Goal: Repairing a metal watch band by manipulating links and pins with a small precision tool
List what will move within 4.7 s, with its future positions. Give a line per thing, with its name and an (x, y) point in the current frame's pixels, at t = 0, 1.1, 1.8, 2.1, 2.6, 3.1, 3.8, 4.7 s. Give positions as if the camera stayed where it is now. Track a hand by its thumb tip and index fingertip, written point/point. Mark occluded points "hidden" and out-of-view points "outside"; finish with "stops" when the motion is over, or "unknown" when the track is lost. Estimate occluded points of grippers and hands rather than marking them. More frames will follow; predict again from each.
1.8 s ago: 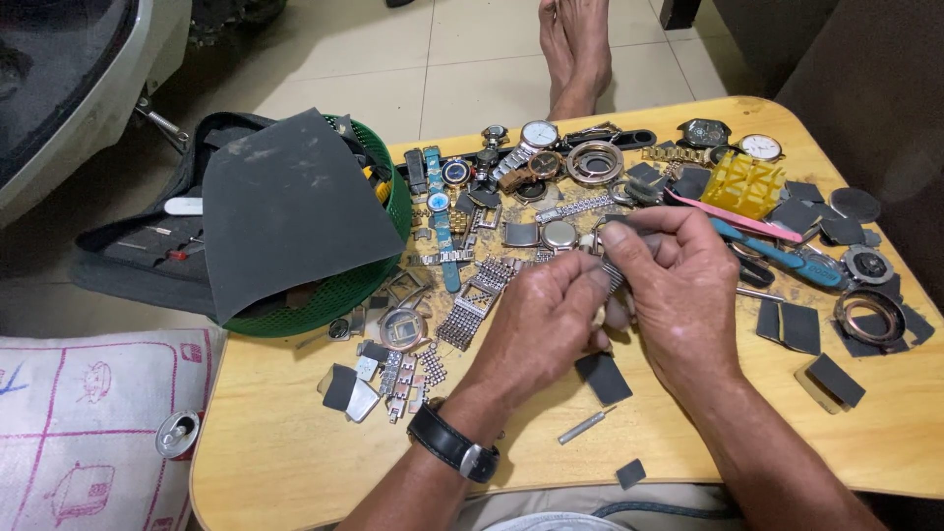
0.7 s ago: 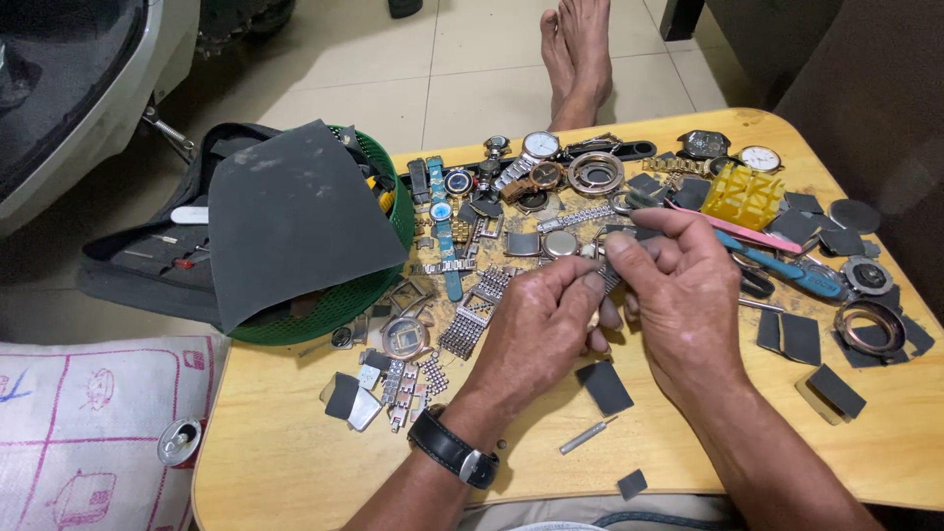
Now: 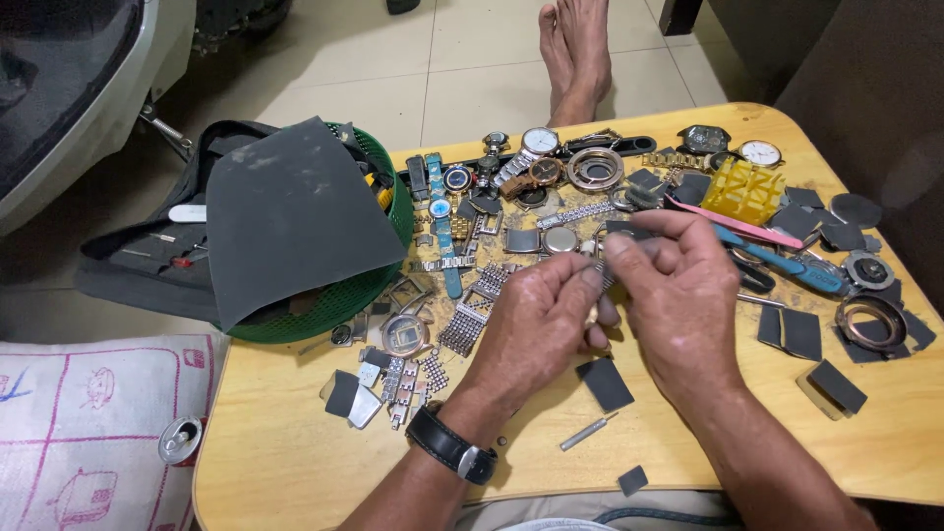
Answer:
wristwatch with silver metal link band: (599, 286) (612, 285) (599, 274) (590, 270) (600, 275) (609, 269) (595, 265) (613, 279)
small dark sandpaper piece: (618, 237) (626, 235) (612, 244) (602, 252) (607, 251) (626, 235) (610, 243) (624, 236)
left hand: (592, 277)/(612, 282) (600, 284)/(622, 294) (587, 273)/(610, 277) (578, 269)/(603, 276) (587, 274)/(609, 255) (595, 282)/(613, 285) (590, 270)/(609, 281) (605, 289)/(617, 305)
right hand: (617, 233)/(642, 211) (624, 229)/(637, 213) (615, 243)/(620, 229) (607, 250)/(614, 234) (601, 249)/(624, 250) (618, 236)/(632, 204) (611, 256)/(631, 216) (623, 246)/(639, 216)

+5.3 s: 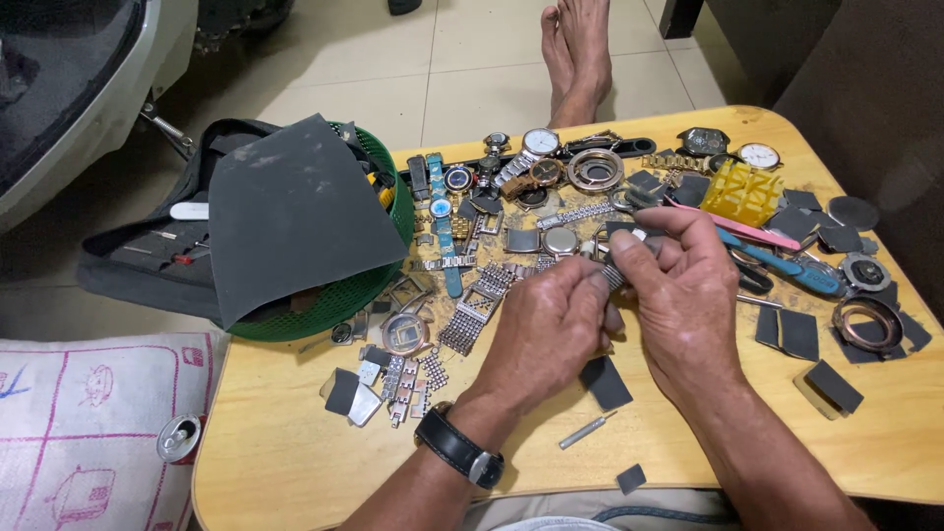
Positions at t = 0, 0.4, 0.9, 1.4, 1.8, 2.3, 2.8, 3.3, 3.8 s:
wristwatch with silver metal link band: (611, 277) (607, 276) (616, 279) (619, 278) (612, 274) (591, 271) (598, 281) (592, 276) (590, 281)
small dark sandpaper piece: (621, 235) (619, 235) (621, 231) (626, 233) (625, 231) (599, 251) (620, 232) (618, 233) (602, 248)
left hand: (604, 285)/(619, 299) (599, 281)/(611, 302) (607, 285)/(621, 306) (606, 285)/(620, 306) (595, 280)/(617, 299) (581, 272)/(608, 285) (589, 273)/(616, 279) (576, 266)/(604, 274) (576, 264)/(606, 270)
right hand: (620, 248)/(640, 216) (620, 253)/(639, 212) (625, 229)/(647, 213) (632, 228)/(649, 216) (629, 230)/(646, 220) (600, 249)/(611, 232) (611, 236)/(631, 214) (609, 238)/(631, 215) (599, 242)/(617, 227)

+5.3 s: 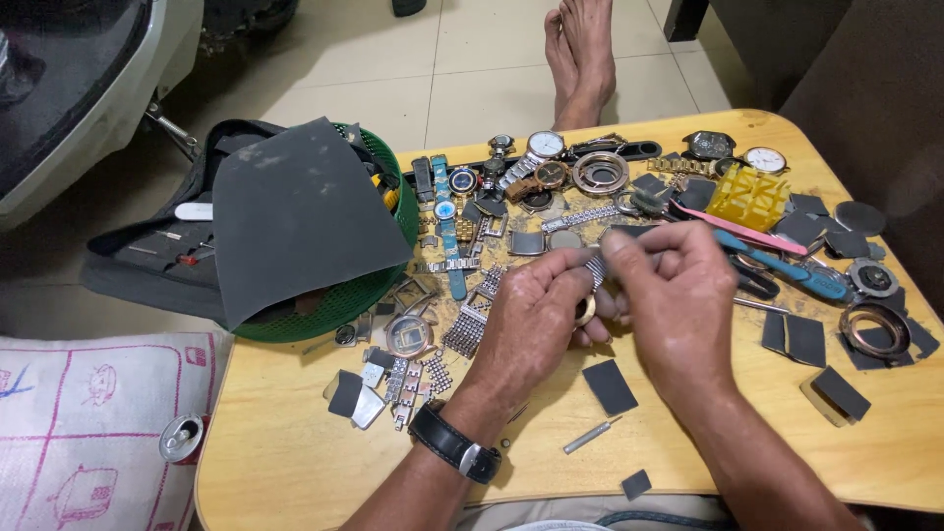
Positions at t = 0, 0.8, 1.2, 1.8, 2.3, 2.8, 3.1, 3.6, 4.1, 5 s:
wristwatch with silver metal link band: (590, 289) (601, 264) (600, 266) (605, 281) (591, 269) (522, 250) (507, 255) hidden hidden (529, 259)
small dark sandpaper piece: (618, 236) (601, 257) (599, 255) (627, 235) (632, 233) (633, 238) (635, 237) (637, 237) (643, 235) (593, 295)
blue and black toothbrush: (765, 261) (765, 261) (765, 261) (765, 261) (765, 261) (765, 261) (765, 261) (765, 261) (765, 261) (699, 221)
left hand: (583, 275)/(609, 267) (587, 278)/(608, 271) (586, 277)/(610, 274) (591, 280)/(613, 276) (576, 271)/(594, 267) (501, 237)/(519, 231) (486, 254)/(497, 250) (587, 199)/(601, 189) (606, 204)/(611, 198) (622, 185)/(628, 178)
right hand: (614, 238)/(639, 242) (606, 250)/(635, 220) (601, 251)/(627, 225) (623, 237)/(656, 213) (643, 226)/(660, 219) (624, 244)/(651, 220) (625, 238)/(660, 216) (621, 240)/(640, 223) (624, 235)/(641, 218) (688, 249)/(699, 204)

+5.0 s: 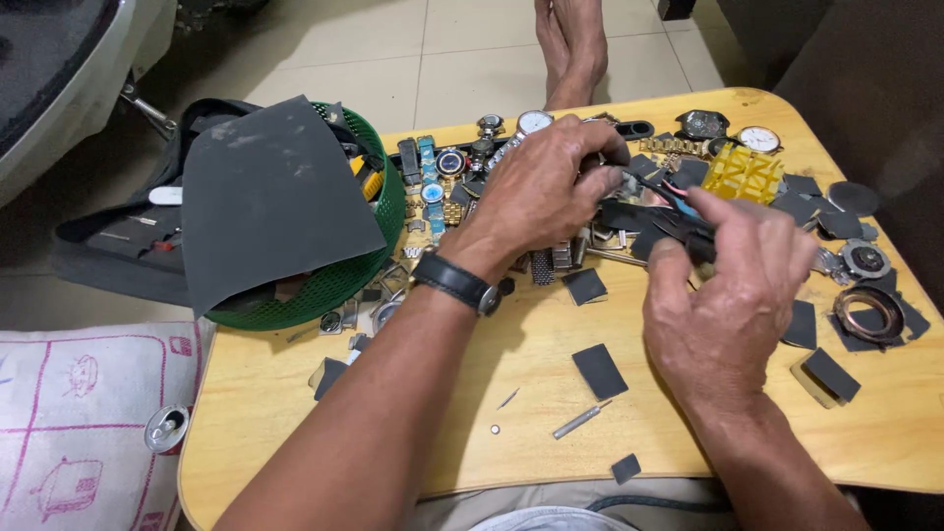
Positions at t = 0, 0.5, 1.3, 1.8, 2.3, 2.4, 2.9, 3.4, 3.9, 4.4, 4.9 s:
wristwatch with silver metal link band: (519, 257) (519, 257) (490, 201) (540, 238) (525, 232) (524, 232) (501, 234) (527, 244) (539, 256) (539, 257) (523, 264)
blue and black toothbrush: (690, 211) (652, 218) (636, 229) (615, 232) (614, 231) (602, 237) (586, 246) (597, 246) (595, 248) (613, 240) (594, 254)
left hand: (612, 174)/(618, 167) (508, 230)/(493, 219) (467, 185)/(475, 200) (528, 232)/(549, 218) (529, 226)/(533, 224) (538, 237)/(546, 227) (478, 211)/(505, 230) (521, 232)/(531, 235) (532, 237)/(553, 230) (535, 245)/(556, 221) (529, 244)/(548, 232)
right hand: (679, 240)/(691, 193) (648, 232)/(653, 198) (628, 237)/(629, 210) (619, 241)/(619, 220) (610, 243)/(614, 218) (600, 247)/(598, 221) (593, 263)/(589, 237) (600, 259)/(600, 233) (602, 255)/(595, 236) (620, 249)/(622, 227) (601, 270)/(598, 241)

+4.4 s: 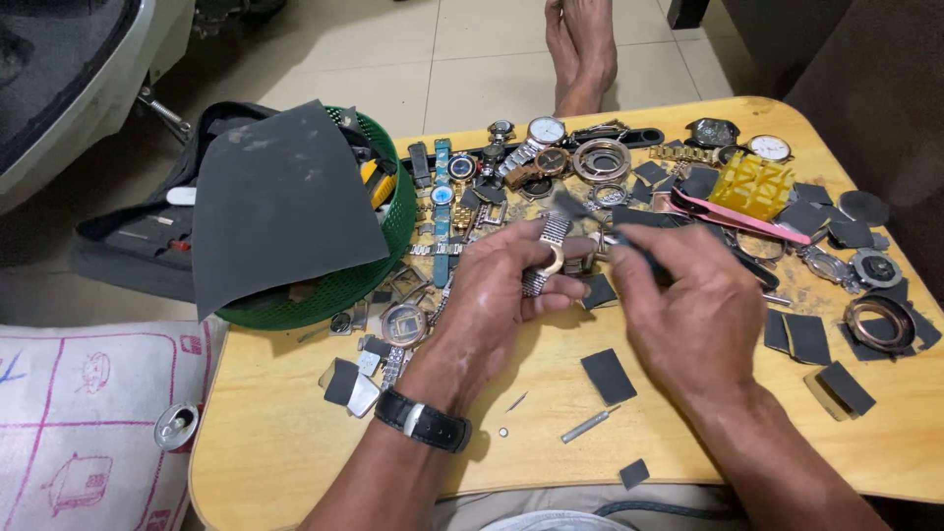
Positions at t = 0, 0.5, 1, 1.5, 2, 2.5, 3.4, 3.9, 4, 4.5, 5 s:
blue and black toothbrush: (622, 240) (604, 254) (619, 242) (605, 253) (594, 265) (588, 270) (593, 266) (616, 245) (595, 267) (606, 255) (606, 248)
left hand: (544, 245)/(565, 221) (539, 244)/(557, 232) (538, 241)/(554, 208) (531, 246)/(544, 217) (534, 265)/(561, 228) (543, 268)/(556, 229) (541, 270)/(559, 232) (540, 271)/(559, 230) (544, 261)/(560, 233) (541, 260)/(554, 227) (539, 251)/(557, 219)
right hand: (628, 250)/(631, 228) (610, 270)/(607, 242) (626, 252)/(625, 233) (612, 260)/(610, 240) (593, 279)/(592, 256) (590, 286)/(588, 264) (594, 281)/(591, 257) (617, 254)/(620, 234) (594, 277)/(591, 255) (610, 265)/(609, 249) (608, 261)/(610, 238)

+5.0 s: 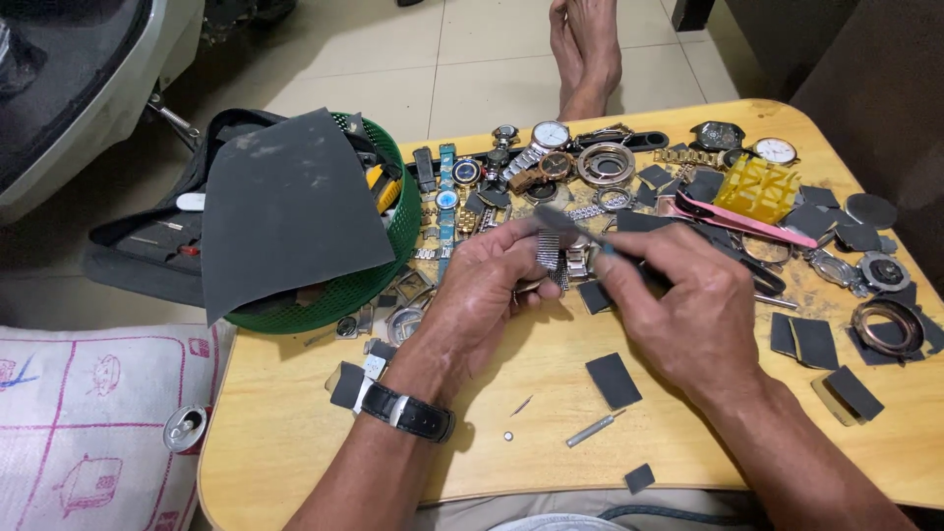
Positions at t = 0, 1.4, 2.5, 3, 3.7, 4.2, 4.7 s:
wristwatch with silver metal link band: (547, 252) (550, 252) (559, 255) (538, 251) (564, 255) (586, 253) (555, 228)
blue and black toothbrush: (608, 251) (623, 241) (626, 242) (605, 260) (596, 260) (629, 245) (622, 242)
left hand: (541, 254)/(559, 222) (545, 254)/(552, 223) (553, 291)/(547, 208) (534, 260)/(502, 181) (554, 238)/(544, 191) (568, 261)/(579, 237) (552, 227)/(550, 249)
right hand: (610, 263)/(611, 240) (626, 251)/(623, 229) (629, 251)/(627, 228) (615, 266)/(609, 257) (592, 280)/(603, 244) (630, 264)/(622, 250) (613, 247)/(621, 238)

